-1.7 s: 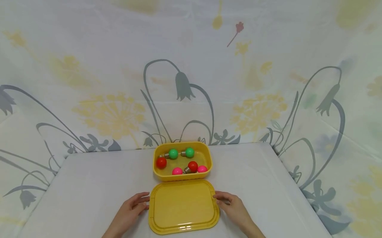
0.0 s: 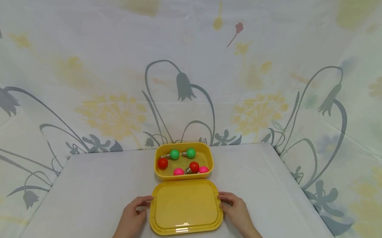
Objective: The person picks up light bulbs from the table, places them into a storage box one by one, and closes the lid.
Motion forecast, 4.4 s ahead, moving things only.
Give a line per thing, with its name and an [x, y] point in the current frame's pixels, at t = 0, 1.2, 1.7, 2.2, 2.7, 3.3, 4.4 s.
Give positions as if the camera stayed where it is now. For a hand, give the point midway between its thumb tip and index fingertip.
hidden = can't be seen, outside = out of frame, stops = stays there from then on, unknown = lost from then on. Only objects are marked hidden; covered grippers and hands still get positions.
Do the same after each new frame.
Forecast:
yellow box lid: [186, 206] [185, 202] [182, 200] [183, 197] [184, 194] [184, 192] [185, 189]
left hand: [151, 203] [153, 199] [150, 196] [151, 196] [151, 194] stops
right hand: [219, 200] [221, 195] [218, 196] [220, 195] [220, 193] stops

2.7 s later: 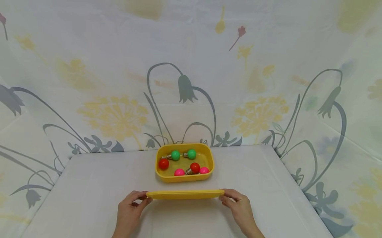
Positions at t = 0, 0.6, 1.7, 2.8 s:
yellow box lid: [185, 195] [185, 193] [185, 189] [185, 187]

